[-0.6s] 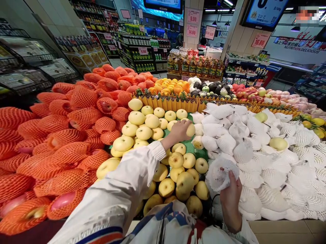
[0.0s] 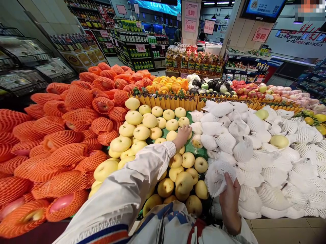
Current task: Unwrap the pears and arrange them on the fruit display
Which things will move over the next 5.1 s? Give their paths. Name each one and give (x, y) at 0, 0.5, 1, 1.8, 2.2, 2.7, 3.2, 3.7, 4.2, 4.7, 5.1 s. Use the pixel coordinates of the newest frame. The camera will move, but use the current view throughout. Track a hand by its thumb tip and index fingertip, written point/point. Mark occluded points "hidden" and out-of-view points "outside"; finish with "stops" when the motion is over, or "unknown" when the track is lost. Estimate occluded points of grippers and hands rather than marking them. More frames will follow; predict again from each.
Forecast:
yellow pear: (197, 142) (199, 143) (197, 144) (176, 162) (155, 163) (178, 143) (201, 148) stops
white foam net sleeve: (197, 139) hidden hidden (175, 161) (152, 163) (175, 143) (200, 142) stops
pear in white foam net: hidden hidden hidden (207, 141) (207, 141) (207, 141) (209, 144) (240, 138) (261, 129) (263, 129) hidden
pear in white wrapping: hidden hidden (210, 128) (210, 128) (210, 128) (210, 128) (211, 130) (216, 135) (230, 118) (226, 118) (225, 118)
left hand: (186, 138)/(191, 130) (198, 150)/(201, 137) (197, 151)/(201, 136) (170, 167)/(175, 151) (150, 166)/(153, 154) (180, 151)/(177, 136) (201, 134)/(204, 129) (207, 142)/(213, 129) (232, 124)/(228, 112) (221, 118)/(218, 115) (214, 121)/(220, 119)
right hand: (224, 172)/(224, 169) (227, 171)/(223, 170) (217, 173)/(229, 162) (209, 149)/(209, 137) (208, 147)/(205, 139) (206, 150)/(206, 139) (207, 151)/(206, 139) (242, 143)/(244, 140) (260, 130)/(267, 131) (259, 135)/(270, 129) (207, 147)/(209, 134)

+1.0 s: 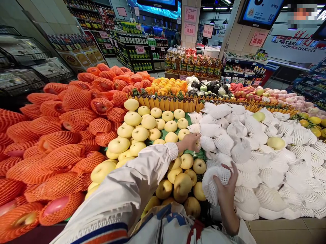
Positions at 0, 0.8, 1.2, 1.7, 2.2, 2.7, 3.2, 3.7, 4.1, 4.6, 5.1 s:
yellow pear: (196, 145) (175, 163) (154, 164) (177, 144) (200, 149) stops
white foam net sleeve: hidden (174, 162) (152, 163) (174, 144) (199, 143) (199, 143) (199, 143) (199, 143) (199, 143) (199, 143) (203, 147)
pear in white foam net: hidden (205, 142) (205, 142) (205, 142) (208, 145) (238, 139) (258, 131) (259, 130) hidden hidden hidden
pear in white wrapping: (209, 129) (209, 129) (209, 129) (209, 129) (210, 132) (214, 136) (228, 120) (224, 120) stops
left hand: (196, 152)/(199, 138) (169, 168)/(174, 152) (148, 166)/(152, 155) (179, 152)/(176, 137) (200, 136)/(203, 130) (206, 144)/(212, 131) (230, 126)/(226, 114) (219, 119)/(217, 117) (212, 123)/(219, 120) (212, 122)/(218, 120) (200, 148)/(203, 142)
right hand: (215, 174)/(227, 164) (208, 150)/(208, 139) (206, 148)/(204, 140) (205, 151)/(204, 141) (206, 153)/(205, 140) (239, 144)/(241, 142) (257, 132)/(263, 133) (256, 136)/(267, 131) (206, 148)/(208, 135) (216, 150)/(217, 140) (214, 148)/(216, 138)

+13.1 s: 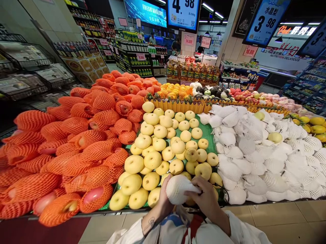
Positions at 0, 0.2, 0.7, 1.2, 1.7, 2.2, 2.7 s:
yellow pear: (179, 190) (187, 190) (174, 179) (191, 185) (207, 129) (206, 134) (207, 134)
white foam net sleeve: (181, 189) (187, 187) (196, 180) (182, 201) (177, 181) (178, 178) (175, 177)
left hand: (175, 172)/(180, 180) (178, 174)/(187, 177) (170, 177)/(179, 172) (178, 183)/(187, 178) (173, 181)/(174, 180) (174, 178)/(172, 180) (170, 175)/(170, 177)
right hand: (184, 190)/(189, 187) (194, 180)/(194, 179) (199, 177)/(193, 172) (182, 198)/(189, 171) (204, 128)/(206, 127) (203, 136)/(209, 132) (204, 137)/(208, 131)

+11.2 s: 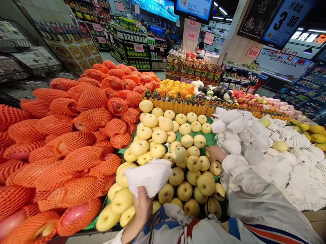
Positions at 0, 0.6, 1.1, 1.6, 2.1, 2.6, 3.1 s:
white foam net sleeve: (149, 178) (147, 179) (146, 180) (177, 184) (180, 181) stops
yellow pear: (209, 153) (209, 142) (209, 143) (209, 143) (210, 148) (211, 154) (211, 154)
left hand: (144, 177)/(140, 174) (141, 180)/(137, 175) (140, 180)/(137, 176) (172, 184)/(168, 168) (173, 179)/(181, 167) (202, 151)/(207, 148) (199, 141)/(200, 139)
right hand: (211, 159)/(206, 152) (209, 149)/(208, 136) (207, 145)/(208, 140) (210, 149)/(207, 138) unknown

